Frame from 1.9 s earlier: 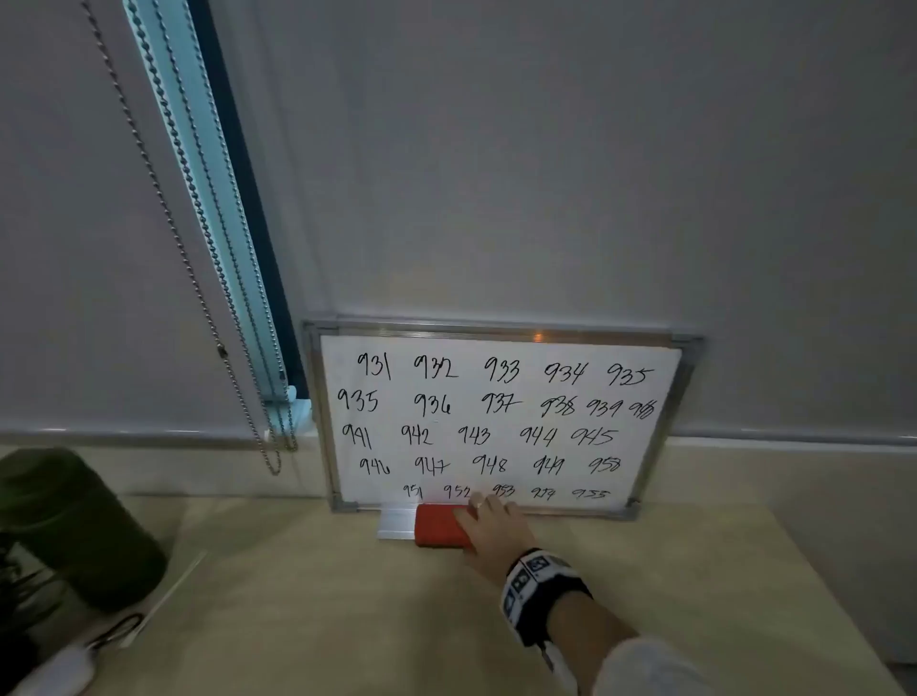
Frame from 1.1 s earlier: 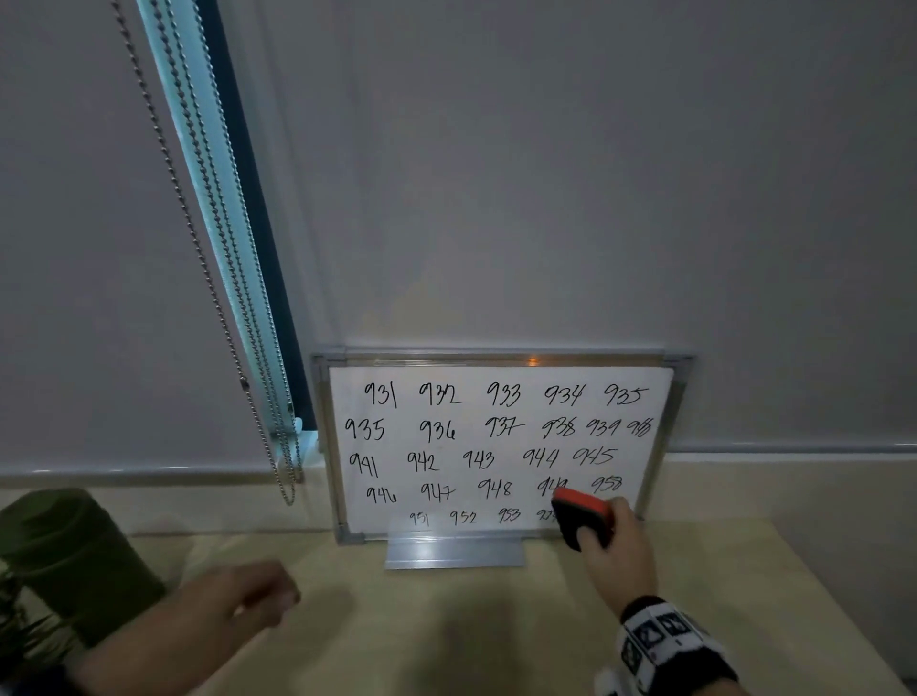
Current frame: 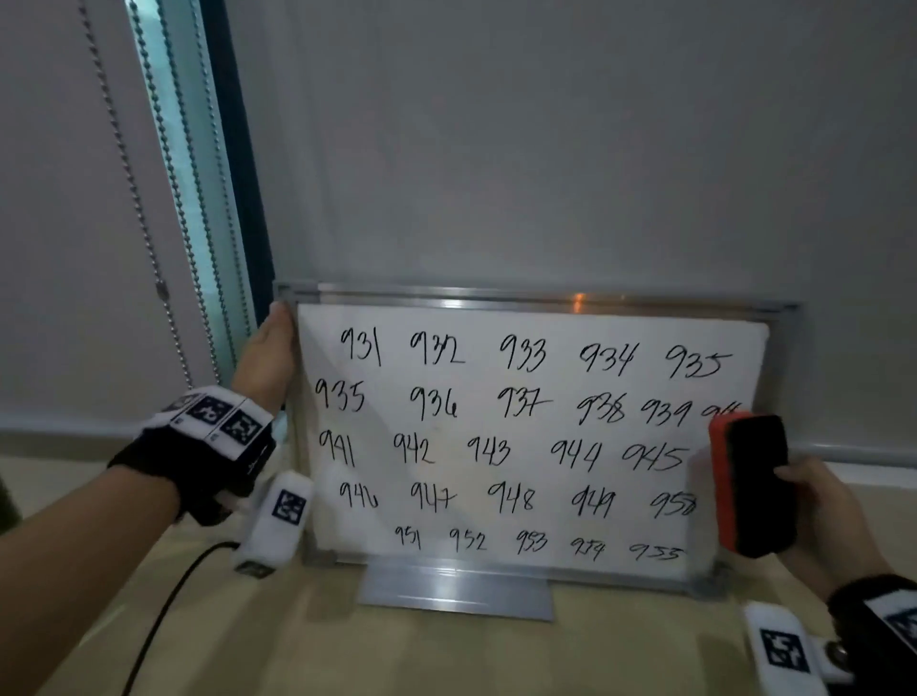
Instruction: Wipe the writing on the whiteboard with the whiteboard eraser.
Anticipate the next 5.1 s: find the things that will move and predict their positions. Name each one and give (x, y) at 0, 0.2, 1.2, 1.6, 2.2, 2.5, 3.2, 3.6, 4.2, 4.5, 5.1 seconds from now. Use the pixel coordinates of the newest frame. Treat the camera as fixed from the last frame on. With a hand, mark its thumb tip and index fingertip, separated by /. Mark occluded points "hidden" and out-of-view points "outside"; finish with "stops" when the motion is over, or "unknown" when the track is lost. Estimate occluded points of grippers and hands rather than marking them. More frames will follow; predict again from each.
red whiteboard eraser: (752, 484) (741, 474) outside outside (329, 488) (313, 577) (344, 605) (277, 585) (239, 527) (219, 507) (230, 695)
small framed whiteboard: (521, 443) (530, 434) (587, 562) (602, 545) (606, 553) (607, 557) (604, 555) (596, 558) stops
left hand: (279, 291)/(308, 317) (266, 291)/(301, 313) (163, 305)/(166, 361) (174, 307)/(230, 345) (174, 316)/(196, 372) (160, 313)/(204, 363) (167, 319)/(197, 388) (166, 319)/(192, 385) (171, 320)/(151, 411) (168, 321)/(147, 414) (164, 327)/(117, 428)
right hand: (761, 460)/(729, 446) (772, 474)/(701, 424) outside outside/(334, 634) (318, 532)/(295, 450) (347, 602)/(276, 554) (396, 643)/(304, 593) (319, 627)/(234, 575) (276, 569)/(198, 513) (254, 557)/(183, 495) outside/(184, 684)

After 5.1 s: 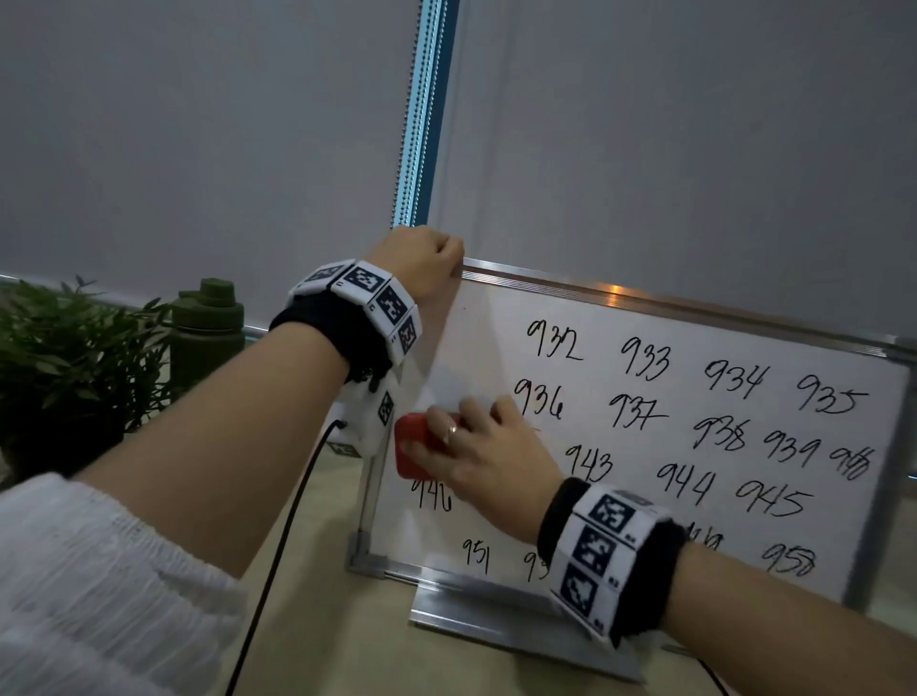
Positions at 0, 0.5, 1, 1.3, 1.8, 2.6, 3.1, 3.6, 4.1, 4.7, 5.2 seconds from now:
red whiteboard eraser: (434, 446) (431, 438) (448, 466) (467, 383) (478, 349) (449, 441) (495, 415) (503, 431) (556, 354) (489, 472) (505, 478)
right hand: (455, 471)/(417, 429) (454, 471)/(418, 431) (476, 499)/(429, 458) (470, 421)/(454, 367) (471, 373)/(470, 330) (465, 479)/(432, 431) (502, 448)/(479, 400) (509, 473)/(486, 420) (539, 385)/(545, 333) (501, 509)/(469, 460) (513, 508)/(481, 465)

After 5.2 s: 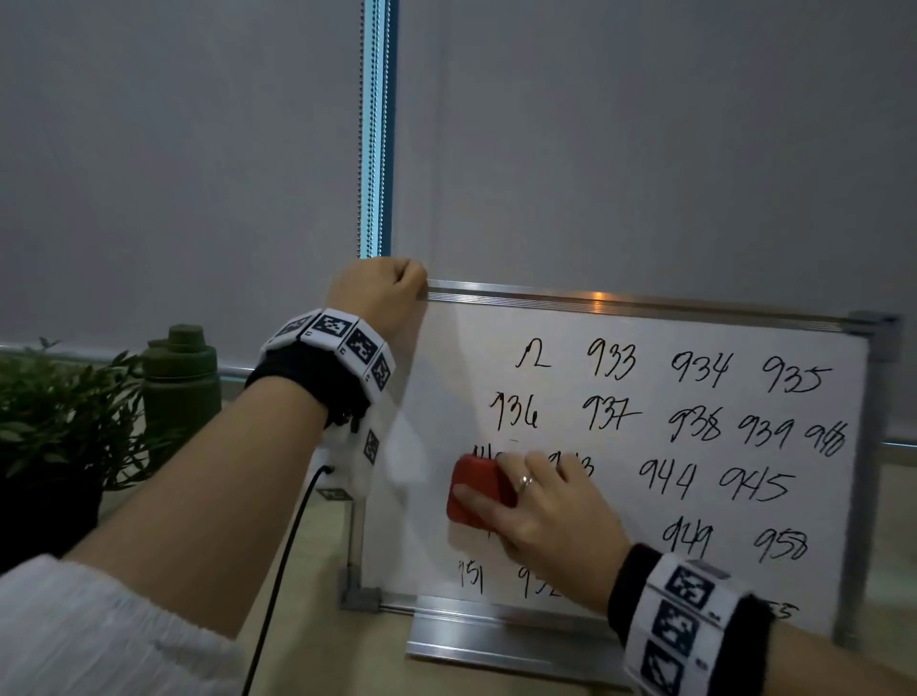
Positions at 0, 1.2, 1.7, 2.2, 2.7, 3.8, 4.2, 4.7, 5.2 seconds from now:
red whiteboard eraser: (490, 494) (592, 352) (579, 356) (600, 358) (576, 392) (542, 453) (547, 449) (581, 452) (618, 422)
left hand: (410, 262)/(398, 299) (407, 263)/(402, 301) (405, 259)/(401, 296) (406, 261)/(403, 297) (413, 261)/(399, 301) (478, 267)/(466, 298) stops
right hand: (501, 523)/(465, 483) (553, 373)/(578, 323) (543, 380)/(564, 325) (568, 385)/(582, 333) (550, 432)/(560, 363) (546, 499)/(525, 428) (545, 493)/(533, 422) (566, 491)/(566, 416) (599, 458)/(604, 387)

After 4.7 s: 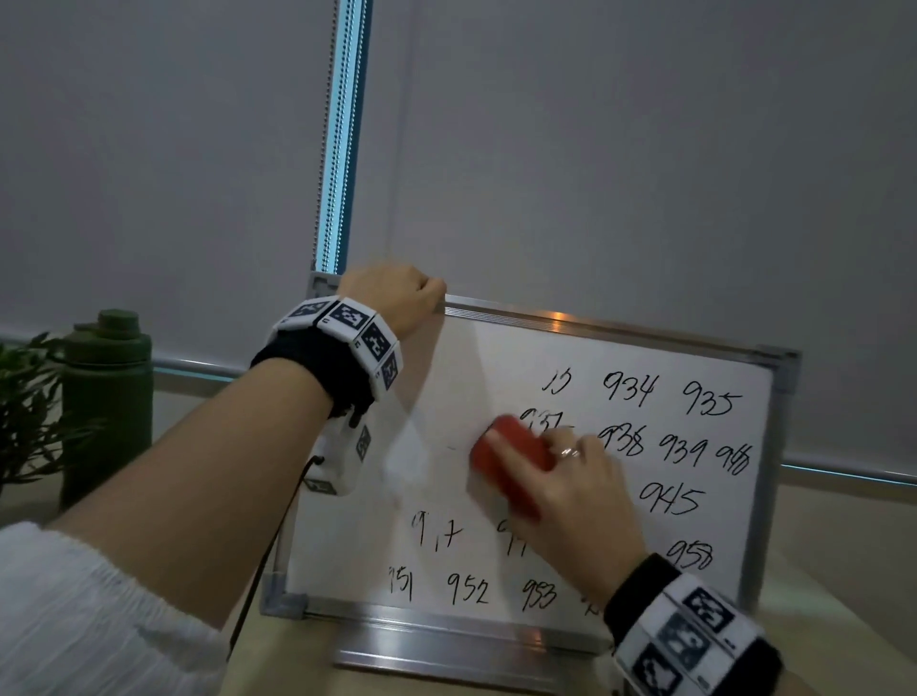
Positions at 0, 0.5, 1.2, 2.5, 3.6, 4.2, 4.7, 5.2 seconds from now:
red whiteboard eraser: (516, 464) (552, 437) (540, 459) (641, 407) (587, 424) (672, 398) (536, 369) (623, 381)
small framed whiteboard: (532, 481) (534, 482) (529, 481) (529, 483) (516, 481) (511, 480) stops
right hand: (499, 501)/(504, 429) (532, 470)/(541, 403) (517, 506)/(528, 425) (598, 429)/(644, 361) (544, 457)/(587, 385) (630, 389)/(706, 343) (498, 376)/(541, 305) (582, 389)/(634, 315)

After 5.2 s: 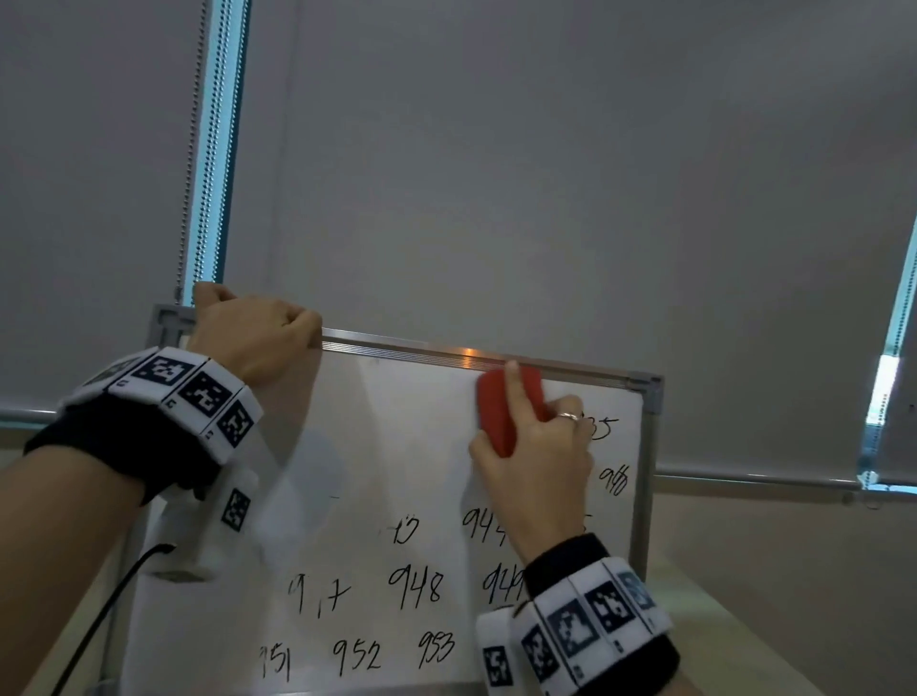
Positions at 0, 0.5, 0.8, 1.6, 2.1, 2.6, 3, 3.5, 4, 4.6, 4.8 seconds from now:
red whiteboard eraser: (512, 413) (390, 478) (529, 495) (506, 475) (538, 482) (587, 445) (562, 460) (552, 458) (522, 480) (605, 463) (532, 516)
left hand: (308, 305)/(302, 358) (372, 336)/(298, 371) (390, 362)/(299, 349) (381, 341)/(306, 373) (331, 309)/(305, 361) (323, 307)/(306, 359) (323, 311)/(307, 359) (317, 312)/(305, 358) (408, 324)/(399, 350) stops
right hand: (473, 423)/(520, 347) (381, 533)/(356, 424) (519, 546)/(516, 429) (484, 521)/(498, 428) (510, 512)/(531, 434) (549, 460)/(585, 395) (535, 485)/(553, 418) (516, 489)/(543, 418) (498, 503)/(509, 446) (570, 473)/(596, 426) (518, 541)/(517, 485)

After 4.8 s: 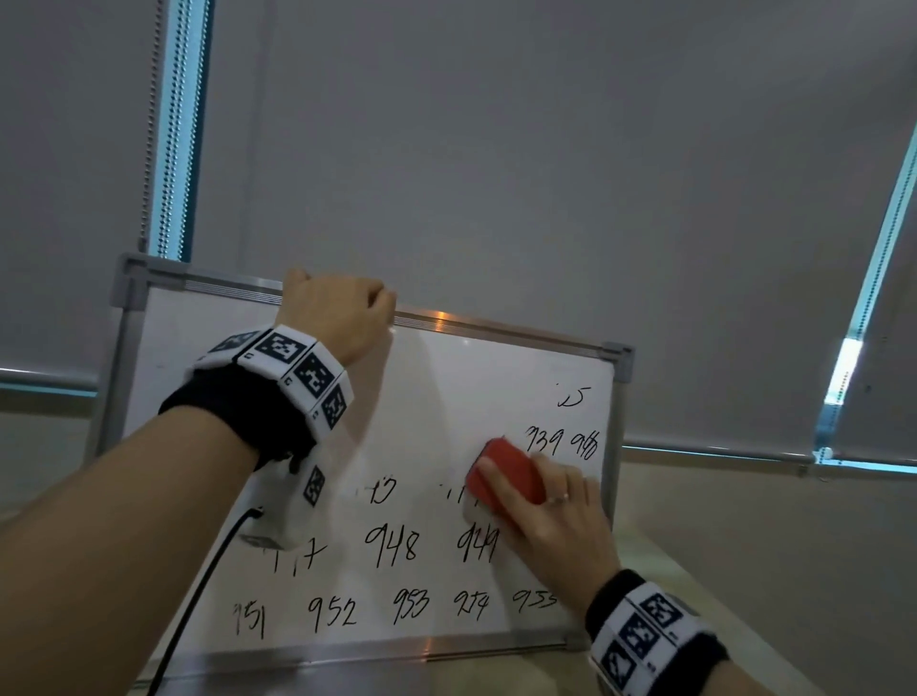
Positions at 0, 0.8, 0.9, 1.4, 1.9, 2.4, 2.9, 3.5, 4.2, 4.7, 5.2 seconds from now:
red whiteboard eraser: (507, 481) (516, 482) (560, 441) (595, 396) (581, 431) (532, 469) (515, 523) (581, 488) (437, 463) (388, 480) (371, 531)
right hand: (493, 504)/(493, 450) (500, 499)/(509, 448) (531, 450)/(551, 404) (559, 386)/(615, 349) (543, 419)/(597, 372) (507, 443)/(555, 400) (485, 487)/(522, 445) (554, 454)/(590, 428) (421, 495)/(422, 431) (390, 508)/(362, 469) (383, 547)/(339, 531)

